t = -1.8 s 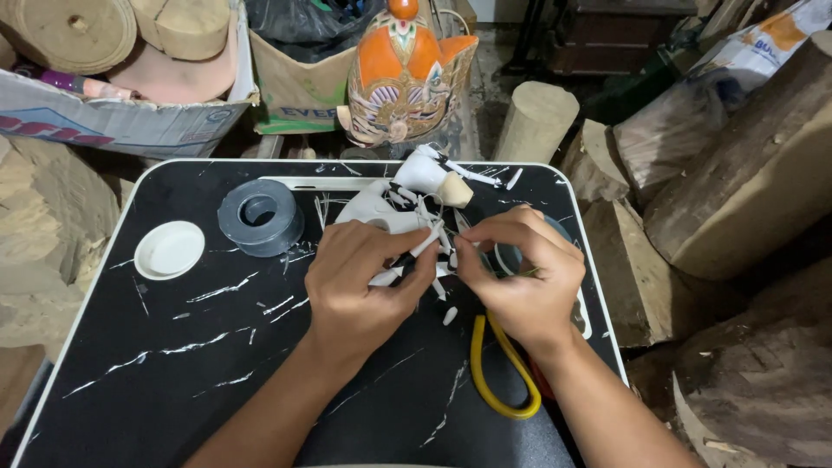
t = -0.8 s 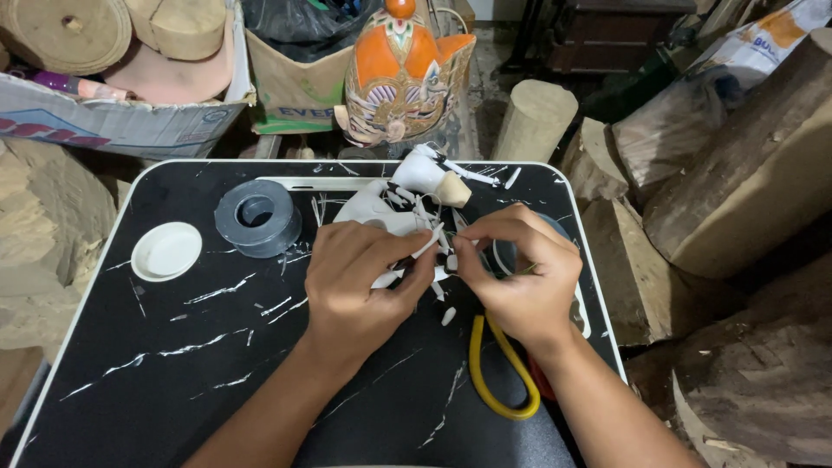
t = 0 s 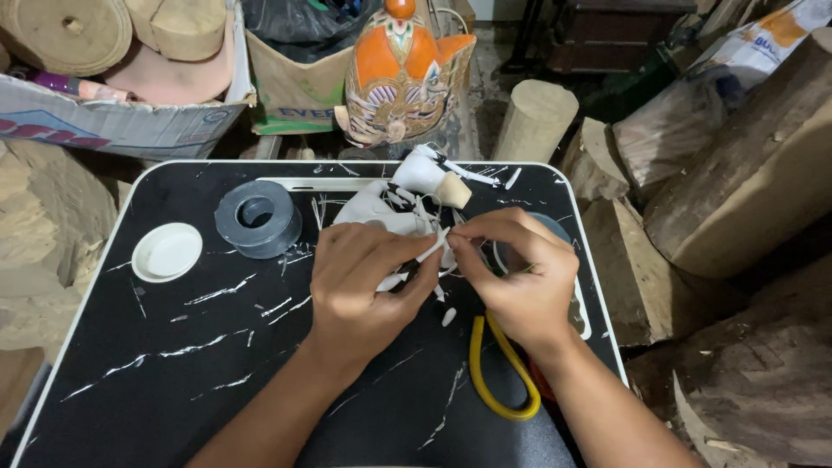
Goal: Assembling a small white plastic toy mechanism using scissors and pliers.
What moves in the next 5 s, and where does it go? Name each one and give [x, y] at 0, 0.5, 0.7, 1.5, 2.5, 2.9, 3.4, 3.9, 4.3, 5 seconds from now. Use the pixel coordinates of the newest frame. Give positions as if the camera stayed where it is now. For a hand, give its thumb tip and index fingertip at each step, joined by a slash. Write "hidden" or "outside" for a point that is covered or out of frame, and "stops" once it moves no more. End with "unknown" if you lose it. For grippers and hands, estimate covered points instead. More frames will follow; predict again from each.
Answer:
gray spool of white string: [533, 244] [533, 244] [533, 244] [533, 244] [533, 244] [533, 244] [533, 244] [527, 248] [537, 222] [556, 178]
white plastic jointed toy limb: [432, 247] [438, 239] [428, 244] [436, 253] [446, 256] [448, 258] [404, 229] stops
left hand: [442, 239]/[434, 241] [436, 235]/[436, 238] [437, 242]/[431, 224] [428, 238]/[428, 238] [450, 259]/[451, 233] [454, 262]/[453, 252] [419, 239]/[412, 218] [421, 238]/[411, 220] [422, 238]/[411, 223] [423, 241]/[415, 225]
right hand: [450, 233]/[458, 230] [444, 239]/[447, 220] [435, 245]/[439, 225] [430, 256]/[433, 242] [459, 254]/[462, 244] [472, 256]/[472, 247] [498, 264]/[481, 204] [525, 281]/[530, 202] [527, 259]/[552, 185] [573, 213]/[591, 143]

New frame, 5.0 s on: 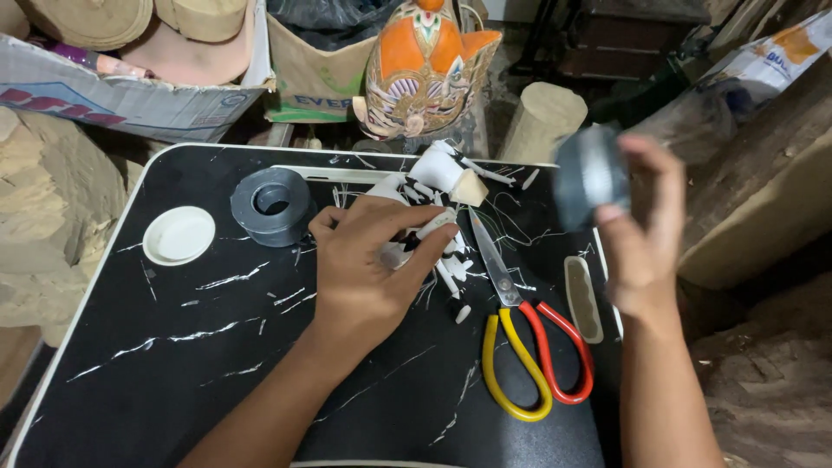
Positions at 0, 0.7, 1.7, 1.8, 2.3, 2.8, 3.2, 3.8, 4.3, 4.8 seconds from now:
gray spool of white string: [591, 178] [502, 273] [530, 237] [529, 238] [541, 253] stops
white plastic jointed toy limb: [437, 222] [438, 225] [438, 225] [437, 226] [437, 227] [436, 225] [435, 226] [433, 224] [435, 234] [424, 237]
thin white string: hidden hidden hidden hidden hidden [505, 203] [581, 213] [536, 208] [513, 212] [507, 229]
right hand: [603, 214]/[626, 145] [512, 315]/[489, 233] [515, 282]/[490, 245] [512, 284]/[495, 241] [504, 275]/[496, 266] [511, 206]/[506, 200] [612, 170]/[612, 163] [556, 217]/[583, 186] [534, 223]/[538, 216] [524, 226]/[524, 219]

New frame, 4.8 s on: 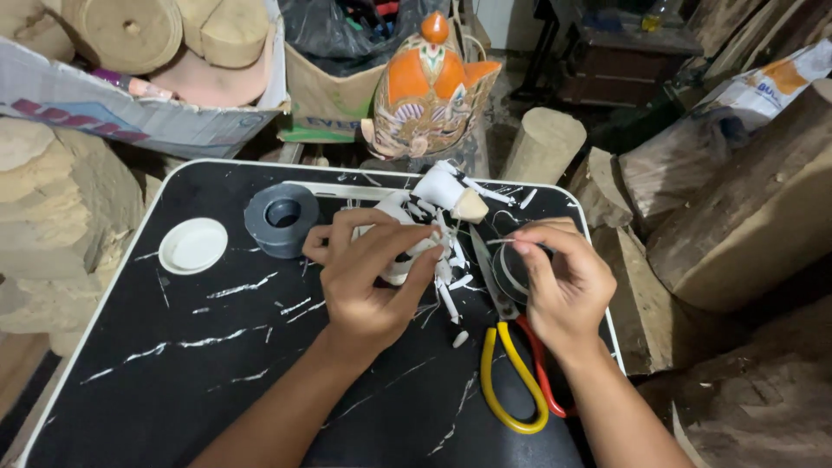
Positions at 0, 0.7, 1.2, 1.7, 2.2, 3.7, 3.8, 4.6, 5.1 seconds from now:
white plastic jointed toy limb: [424, 247] [436, 253] [437, 253] [441, 254] [448, 254] [464, 269] [458, 265] [440, 244] [424, 238]
thin white string: [502, 242] [501, 243] [500, 245] [492, 256] [479, 265] [488, 280] [483, 289] [534, 251] [577, 242]
left hand: [441, 244]/[438, 228] [452, 252]/[450, 240] [451, 252]/[449, 239] [454, 252]/[452, 239] [458, 252]/[457, 241] [473, 267]/[474, 258] [467, 261]/[467, 252] [448, 242]/[448, 229] [435, 235]/[433, 222]
right hand: [518, 239]/[518, 233] [514, 240]/[511, 235] [513, 241]/[508, 237] [511, 248]/[501, 246] [499, 252]/[481, 244] [472, 264]/[485, 275] [471, 269]/[483, 277] [535, 258]/[528, 248] [645, 219]/[624, 208]

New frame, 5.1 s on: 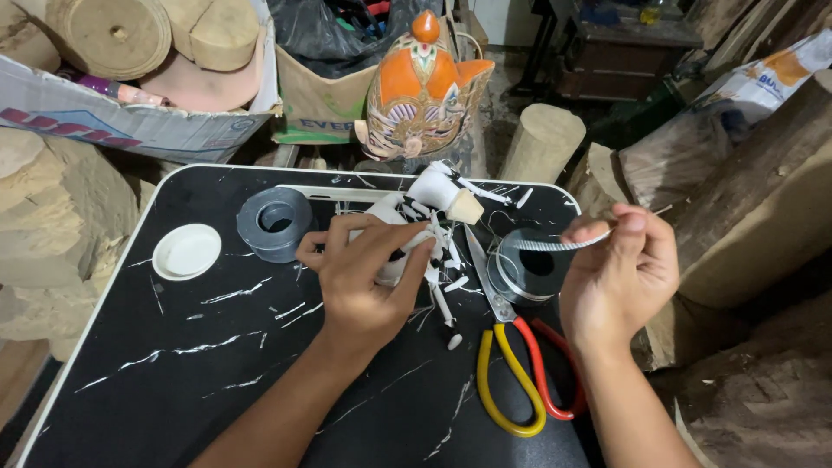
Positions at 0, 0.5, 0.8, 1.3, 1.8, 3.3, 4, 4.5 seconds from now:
thin white string: [572, 243] [499, 250] [491, 233] [467, 264] [458, 272] [459, 276] [470, 259] [463, 268]
right hand: [641, 219]/[619, 208] [521, 222]/[542, 188] [516, 228]/[511, 216] [435, 325]/[476, 238] [416, 315]/[452, 244] [444, 292]/[440, 262] [486, 256]/[478, 248] [464, 267]/[466, 259]

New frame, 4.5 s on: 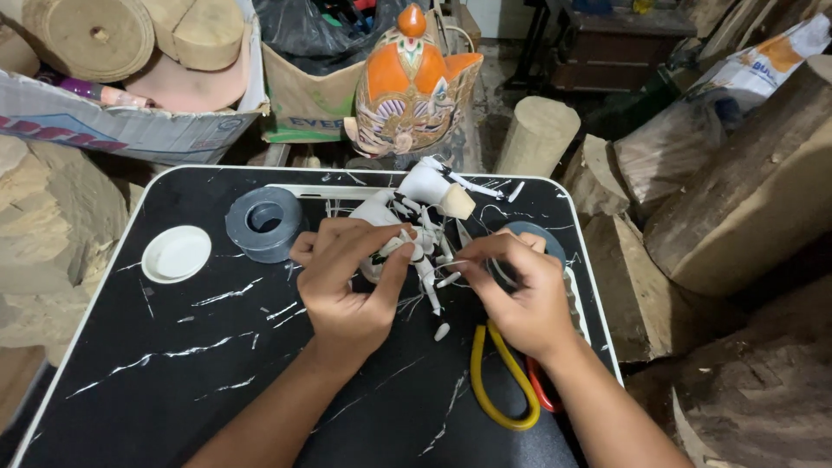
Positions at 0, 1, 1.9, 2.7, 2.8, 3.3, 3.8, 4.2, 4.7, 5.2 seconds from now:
white plastic jointed toy limb: [394, 244] [397, 246] [390, 240] [410, 248] [425, 253] [449, 274] [454, 272] [457, 274] [462, 281] [460, 280]
thin white string: [454, 264] [452, 275] [452, 264] [491, 268] [497, 267] [500, 303] [501, 287] [504, 291] [505, 292] [506, 271]
left hand: [410, 238]/[401, 224] [416, 242]/[404, 230] [408, 236]/[396, 226] [424, 245]/[420, 233] [436, 249]/[432, 239] [455, 274]/[455, 261] [453, 272]/[461, 258] [463, 277]/[466, 259] [460, 281]/[470, 258] [432, 251]/[438, 249]
right hand: [455, 263]/[456, 255] [409, 314]/[448, 271] [461, 275]/[457, 251] [475, 282]/[469, 237] [465, 285]/[468, 235] [455, 283]/[460, 251] [458, 278]/[464, 258] [458, 281]/[462, 262] [458, 281]/[463, 268] [458, 276]/[468, 269]

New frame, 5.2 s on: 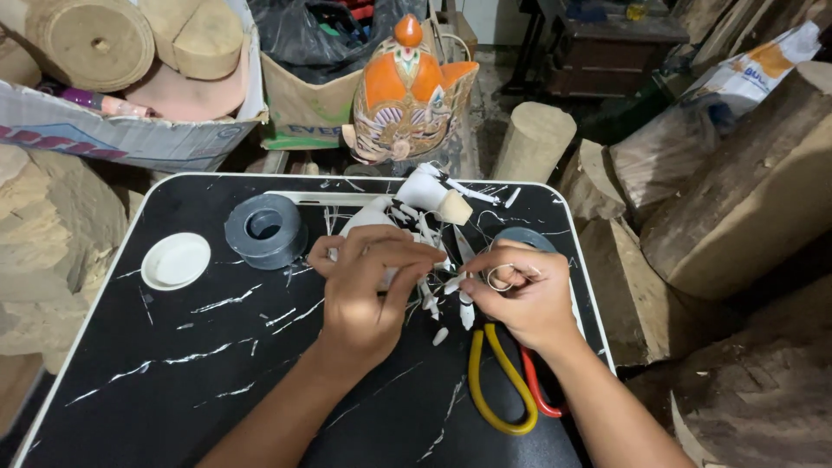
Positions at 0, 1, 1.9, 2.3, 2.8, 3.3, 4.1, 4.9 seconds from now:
white plastic jointed toy limb: [456, 285] [462, 288] [461, 283] [470, 274] [475, 270] [470, 278] [469, 288] [478, 261]
thin white string: [502, 276] [484, 279] [474, 276] [485, 265] [494, 260] [491, 264] [490, 269] [501, 246]
left hand: [429, 256]/[435, 254] [394, 260]/[399, 270] [448, 277]/[442, 282] [443, 279]/[437, 287] [449, 265]/[449, 263] [454, 281]/[453, 267] [461, 291]/[456, 254] [428, 312]/[434, 318]
right hand: [455, 281]/[465, 273] [458, 290]/[465, 278] [466, 280]/[473, 272] [478, 267]/[479, 259] [486, 262]/[486, 252] [474, 266]/[475, 257] [472, 277]/[470, 263] [492, 250]/[490, 241]

